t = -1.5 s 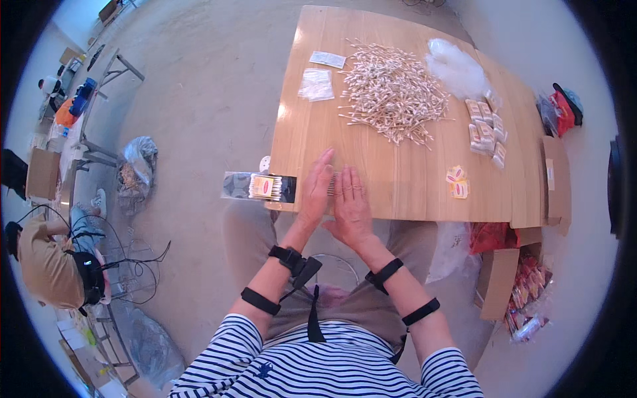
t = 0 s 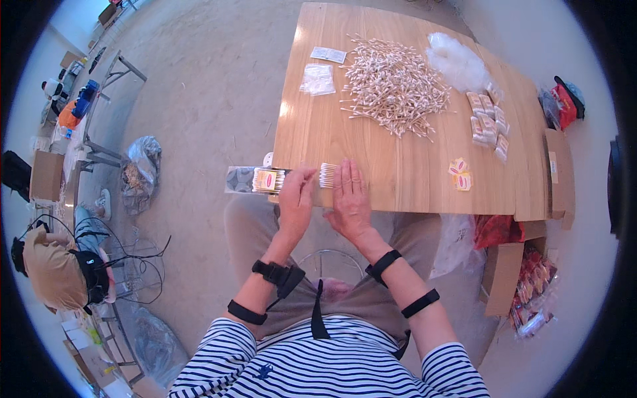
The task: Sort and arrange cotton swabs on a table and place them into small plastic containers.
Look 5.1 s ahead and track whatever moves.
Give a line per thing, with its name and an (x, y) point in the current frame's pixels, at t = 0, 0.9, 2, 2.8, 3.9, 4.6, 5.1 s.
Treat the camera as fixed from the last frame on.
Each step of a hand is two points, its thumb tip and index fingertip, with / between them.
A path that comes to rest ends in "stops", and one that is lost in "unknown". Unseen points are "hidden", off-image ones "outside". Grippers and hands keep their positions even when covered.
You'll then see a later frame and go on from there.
left hand: (311, 180)/(313, 169) (315, 191)/(316, 185) (315, 181)/(316, 173) (314, 184)/(316, 170) (325, 186)/(323, 170) (325, 202)/(329, 173) (327, 202)/(330, 168)
right hand: (330, 212)/(339, 167) (329, 212)/(339, 166) (329, 213)/(339, 166) (328, 212)/(338, 166) (328, 209)/(338, 167) (332, 198)/(338, 166) (334, 202)/(338, 168)

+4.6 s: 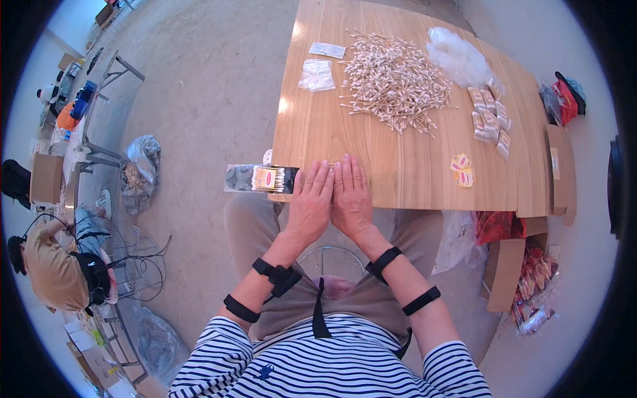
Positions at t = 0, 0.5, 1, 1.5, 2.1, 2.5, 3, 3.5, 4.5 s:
left hand: (326, 199)/(330, 169) (328, 199)/(331, 165) (329, 197)/(332, 165) (337, 206)/(337, 178) (338, 219)/(343, 200) (327, 214)/(324, 188) (308, 227)/(313, 216) (367, 323)/(375, 313) (371, 330)/(383, 311)
right hand: (333, 195)/(339, 163) (336, 199)/(339, 164) (335, 204)/(338, 165) (349, 210)/(356, 178) (339, 221)/(348, 190) (320, 245)/(333, 197) (318, 304)/(317, 288) (299, 334)/(295, 329) (281, 332)/(284, 337)

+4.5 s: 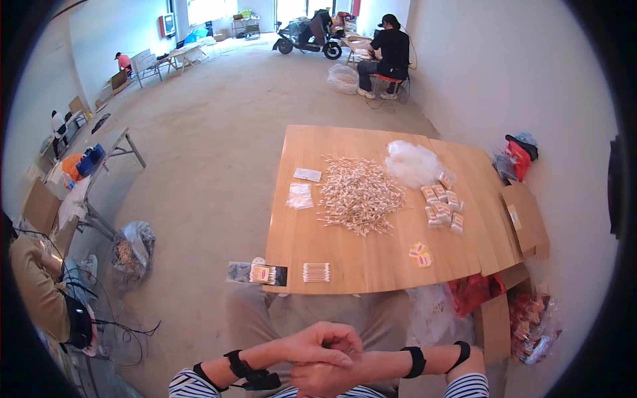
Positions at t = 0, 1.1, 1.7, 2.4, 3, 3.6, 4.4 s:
left hand: (351, 369)/(359, 358) (346, 375)/(359, 359) (349, 373)/(360, 356) (347, 374)/(360, 355) (344, 370)/(357, 353) (339, 352)/(345, 353) (343, 370)/(346, 359)
right hand: (275, 388)/(278, 394) (311, 387)/(317, 392) (303, 385)/(310, 390) (300, 379)/(308, 383) (290, 368)/(298, 371) (293, 363)/(302, 365) (303, 364)/(312, 363)

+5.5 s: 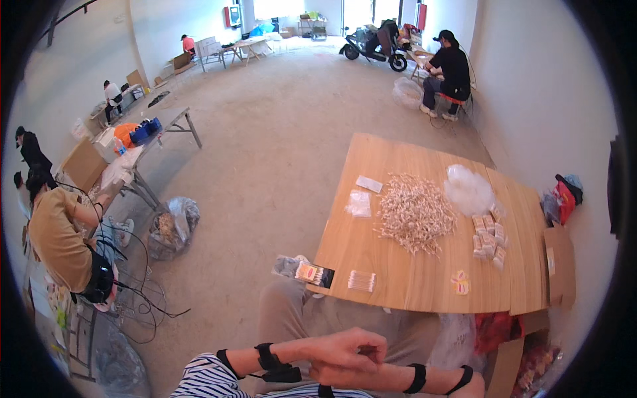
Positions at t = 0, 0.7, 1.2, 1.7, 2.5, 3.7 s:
left hand: (373, 370)/(374, 362) (352, 366)/(366, 349) (348, 362)/(353, 345) (357, 369)/(360, 354) (356, 366)/(363, 350) (301, 262)/(303, 266)
right hand: (321, 348)/(331, 347) (337, 345)/(342, 343) (315, 372)/(313, 366) (312, 380)/(300, 374) (313, 374)/(302, 367) (310, 308)/(323, 267)

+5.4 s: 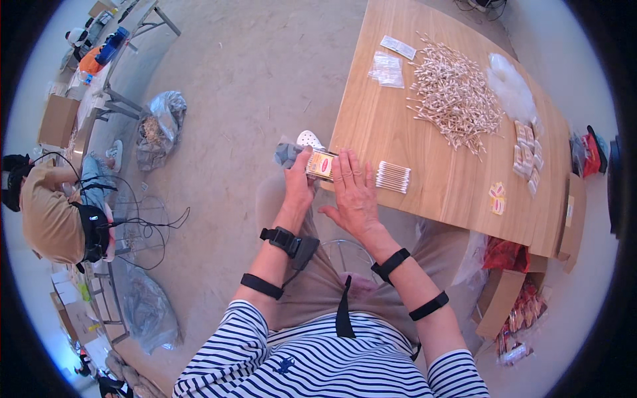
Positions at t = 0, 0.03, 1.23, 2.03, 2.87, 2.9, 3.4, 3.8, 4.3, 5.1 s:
row of cotton swabs: (393, 177) (393, 177) (371, 173) (365, 172) (356, 172) (356, 172) (352, 171) (340, 168) (329, 165) (328, 164)
left hand: (306, 148)/(308, 147) (307, 148)/(308, 147) (312, 150)/(312, 149) (316, 151)/(314, 148) (315, 151)/(313, 149) (314, 151)/(313, 149) (315, 152)/(313, 149) (308, 149)/(310, 148) (302, 144)/(303, 145) (201, 121)/(295, 30)
right hand: (323, 212)/(338, 159) (324, 212)/(338, 159) (346, 211)/(376, 161) (358, 214)/(399, 174) (340, 204)/(372, 157) (339, 204)/(370, 157) (333, 196)/(367, 157) (321, 191)/(356, 155) (317, 190)/(350, 152) (316, 189)/(349, 151)

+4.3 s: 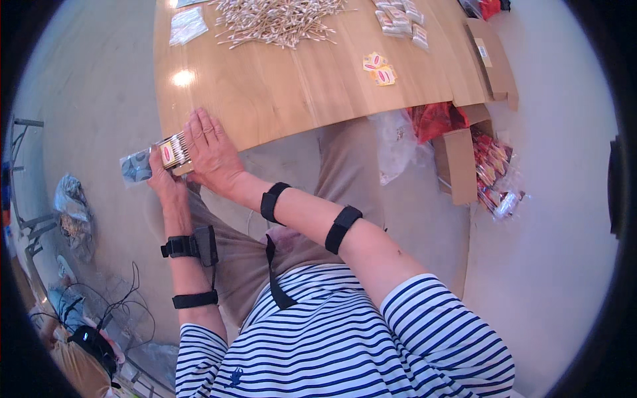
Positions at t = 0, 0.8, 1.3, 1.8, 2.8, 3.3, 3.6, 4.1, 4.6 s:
row of cotton swabs: (184, 147) (183, 147) (190, 145) (196, 143) (198, 140) (192, 140) (191, 141) (198, 137) (196, 138)
right hand: (190, 176)/(191, 124) (189, 176)/(189, 123) (193, 174)/(192, 123) (203, 167)/(195, 122) stops

